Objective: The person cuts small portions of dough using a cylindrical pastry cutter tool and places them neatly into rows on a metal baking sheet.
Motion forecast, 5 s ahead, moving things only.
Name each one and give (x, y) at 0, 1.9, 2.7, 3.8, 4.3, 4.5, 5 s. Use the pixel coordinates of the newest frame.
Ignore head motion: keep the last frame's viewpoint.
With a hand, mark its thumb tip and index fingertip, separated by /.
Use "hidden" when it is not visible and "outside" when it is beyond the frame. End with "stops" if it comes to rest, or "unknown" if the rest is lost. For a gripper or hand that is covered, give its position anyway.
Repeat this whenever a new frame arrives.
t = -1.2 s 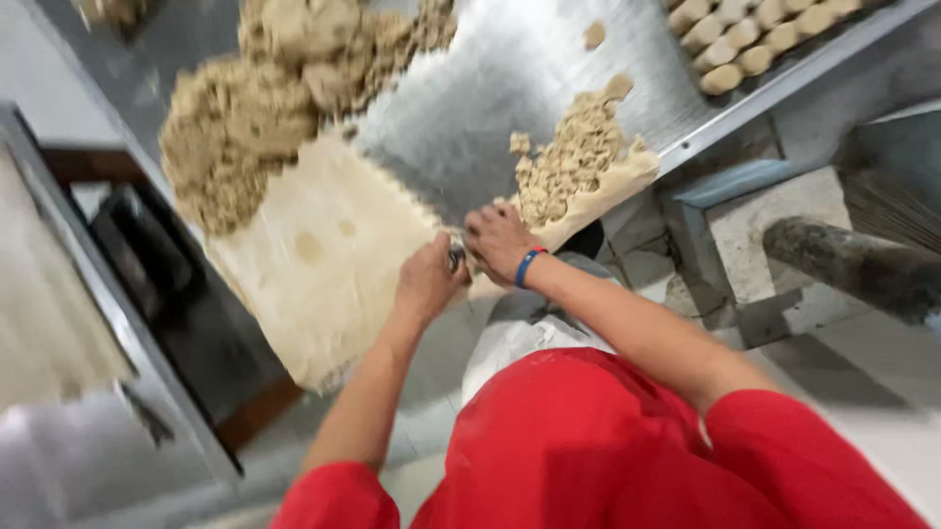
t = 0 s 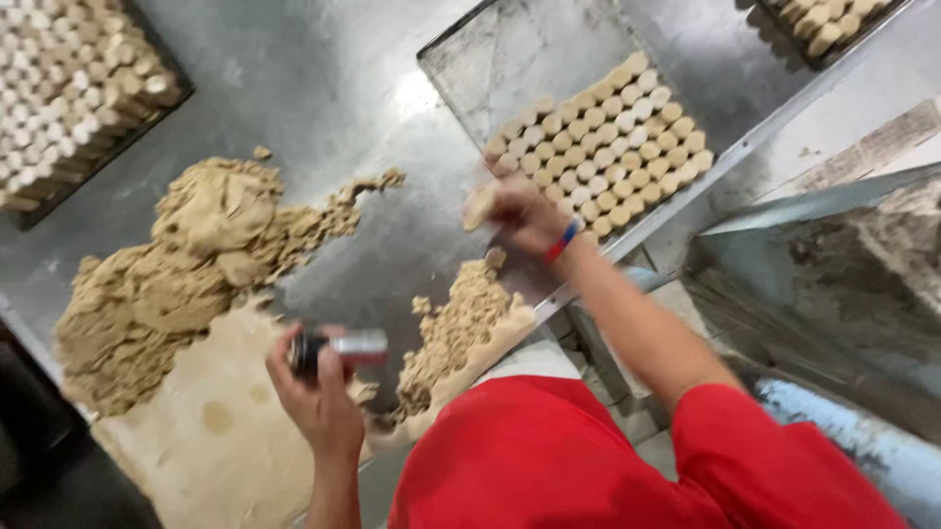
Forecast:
cylindrical metal pastry cutter with black top: (338, 350) (340, 437) (354, 395) (364, 401) (331, 382) (338, 382) (337, 369)
small flat metal scraper: hidden hidden (374, 392) (353, 370) (357, 368) hidden hidden
left hand: (327, 349)/(298, 327) (349, 440)/(318, 453) (366, 404)/(347, 390) (365, 408)/(369, 392) (342, 391)/(322, 380) (345, 384)/(329, 372) (345, 375)/(332, 350)

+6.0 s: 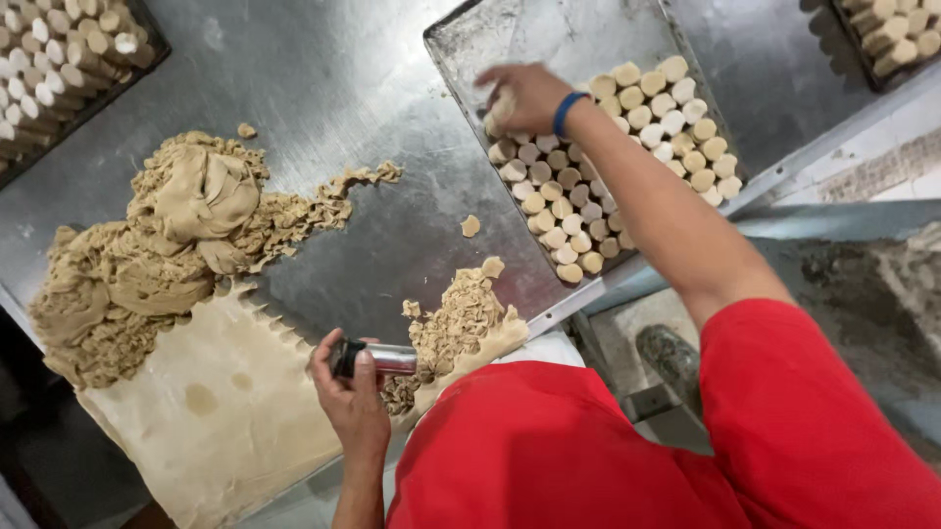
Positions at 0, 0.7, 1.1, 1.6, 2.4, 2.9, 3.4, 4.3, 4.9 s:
cylindrical metal pastry cutter with black top: (375, 359) (310, 405) (305, 362) (323, 362) (297, 363) (286, 340) (307, 339) (389, 336) (376, 353)
small flat metal scraper: hidden hidden (338, 341) (324, 332) (321, 328) hidden hidden hidden hidden
stack of round dough pieces: hidden hidden hidden hidden hidden hidden (331, 346) (483, 95) (462, 61)
left hand: (361, 353)/(337, 332) (328, 408)/(300, 405) (309, 377)/(290, 363) (323, 374)/(319, 364) (296, 375)/(287, 358) (296, 342)/(276, 329) (317, 345)/(302, 320) (394, 331)/(359, 305) (385, 352)/(351, 333)
right hand: (496, 130)/(477, 87) (535, 96)/(521, 74) (343, 346)/(331, 328) (339, 334)/(330, 323) (328, 332)/(316, 320) (308, 339)/(303, 320) (361, 352)/(353, 323) (484, 106)/(466, 78) (461, 73)/(453, 67)

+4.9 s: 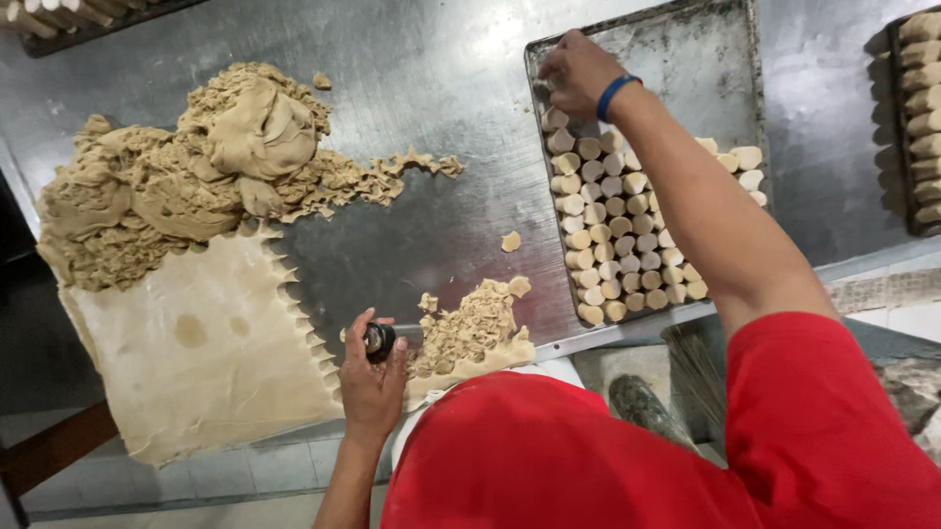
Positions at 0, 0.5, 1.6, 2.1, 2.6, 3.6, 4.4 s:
cylindrical metal pastry cutter with black top: (391, 339) (251, 333) (258, 274) (278, 260) (252, 252) (323, 282) (392, 330)
small flat metal scraper: hidden hidden (312, 261) (302, 257) (291, 252) hidden hidden
left hand: (401, 341)/(371, 312) (270, 339)/(236, 331) (265, 288)/(252, 267) (285, 279)/(274, 261) (256, 267)/(235, 243) (325, 292)/(310, 255) (398, 331)/(370, 297)
right hand: (545, 92)/(539, 83) (424, 197)/(419, 189) (315, 269)/(307, 248) (295, 263)/(302, 252) (294, 261)/(291, 236) (367, 281)/(351, 259) (551, 69)/(550, 30)

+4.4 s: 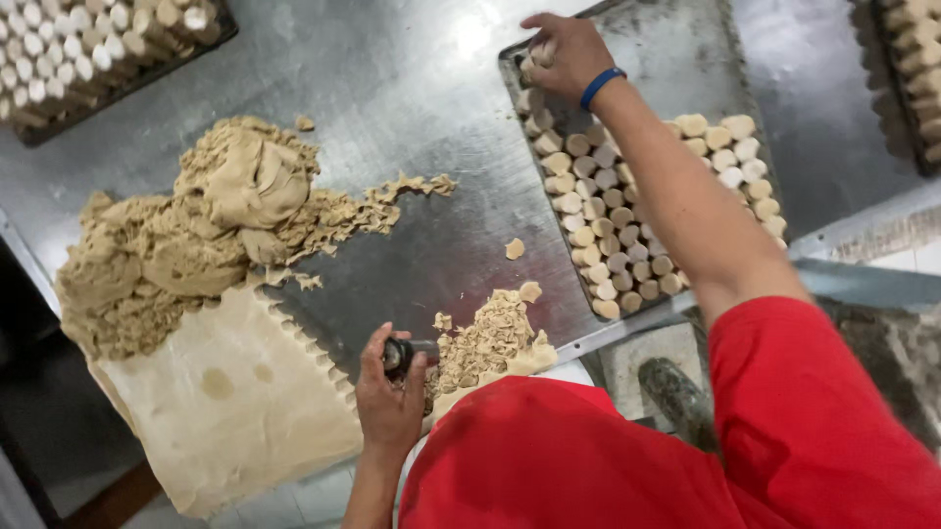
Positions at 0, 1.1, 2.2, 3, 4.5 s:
cylindrical metal pastry cutter with black top: (410, 354) (374, 396) (359, 419) (333, 414) (361, 338)
stack of round dough pieces: (540, 56) (568, 124) hidden hidden hidden
left hand: (417, 354)/(384, 324) (383, 394)/(346, 366) (366, 425)/(354, 413) (342, 421)/(321, 414) (382, 347)/(340, 319)
right hand: (527, 69)/(520, 31) (564, 118)/(563, 99) (383, 401)/(378, 388) (377, 394)/(365, 376) (478, 261)/(464, 251)

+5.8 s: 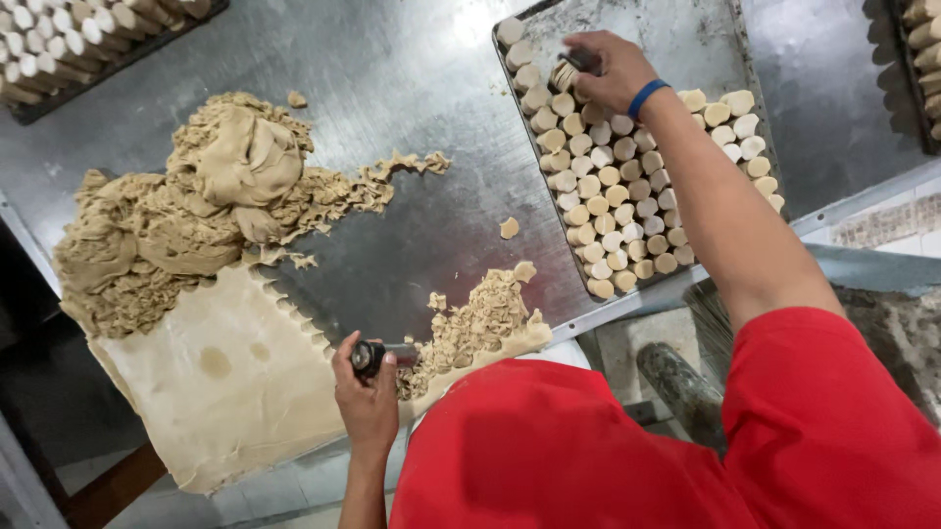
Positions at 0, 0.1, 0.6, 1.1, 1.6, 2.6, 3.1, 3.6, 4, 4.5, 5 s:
cylindrical metal pastry cutter with black top: (384, 356) (386, 356) (360, 395) (305, 383) (346, 366) (339, 362) (313, 357) (337, 334) (336, 335) (337, 366) (385, 384)
small flat metal scraper: (581, 59) (561, 86) (470, 211) (392, 318) (364, 368) (349, 353) (341, 346) hidden hidden hidden hidden
stack of round dough pieces: (563, 76) (558, 74) (586, 83) hidden hidden hidden hidden hidden hidden hidden hidden
stack of round dough pieces: hidden hidden hidden hidden hidden hidden hidden hidden hidden (433, 270) (595, 18)
left hand: (388, 354)/(358, 332) (390, 355)/(361, 333) (361, 391)/(333, 381) (316, 390)/(292, 384) (347, 380)/(336, 359) (348, 373)/(339, 360) (319, 370)/(299, 359) (342, 349)/(329, 335) (347, 344)/(331, 309) (345, 369)/(296, 344) (385, 379)/(350, 358)
right hand: (564, 74)/(563, 45) (553, 63)/(551, 40) (579, 72)/(576, 35) (396, 314)/(386, 306) (363, 376)/(363, 361) (356, 359)/(349, 344) (362, 351)/(351, 340) (373, 381)/(360, 356) (393, 313)/(384, 287) (452, 265)/(419, 244) (574, 34)/outside

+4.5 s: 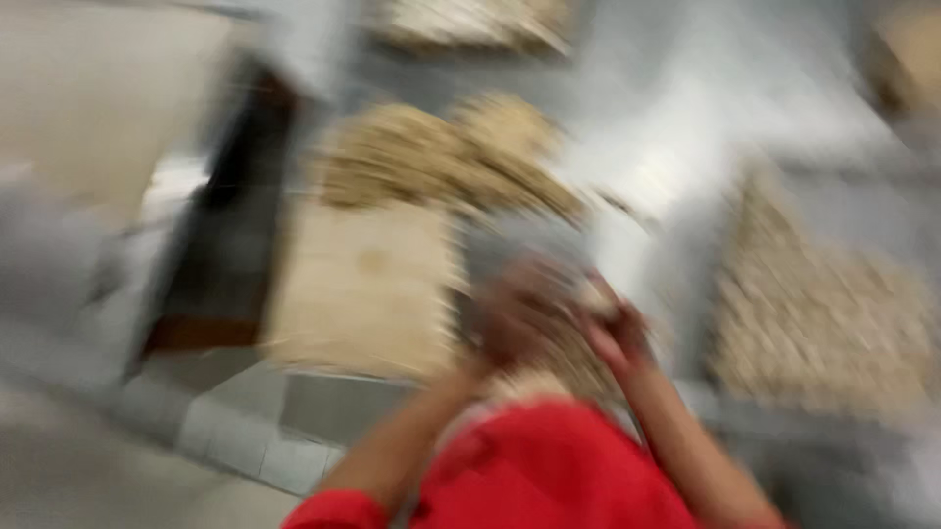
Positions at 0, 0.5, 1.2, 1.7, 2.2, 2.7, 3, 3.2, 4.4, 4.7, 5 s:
cylindrical metal pastry cutter with black top: (551, 294) (515, 357) (514, 358) (521, 358) (507, 366) (534, 351) (445, 324) (396, 311) (462, 306) (445, 279) (455, 287)
small flat metal scraper: hidden hidden hidden hidden hidden hidden (519, 326) (513, 321) (470, 286) stops
stack of round dough pieces: (595, 298) (823, 193) (781, 184) (779, 208) (801, 204) hidden hidden hidden hidden hidden hidden
left hand: (551, 302)/(539, 260) (520, 352)/(499, 321) (522, 355)/(498, 325) (527, 355)/(505, 324) (517, 364)/(495, 333) (541, 361)/(515, 336) (453, 330)/(438, 319) (404, 321)/(389, 306) (454, 318)/(463, 302) (440, 293)/(436, 274) (453, 294)/(451, 276)
right hand: (618, 301)/(594, 274) (800, 196)/(828, 159) (770, 189)/(769, 175) (765, 208)/(773, 211) (809, 180)/(809, 184) (543, 359)/(527, 327) (525, 330)/(531, 321) (510, 326)/(514, 315) (481, 297)/(479, 283) (481, 297)/(480, 279) (465, 297)/(471, 283)

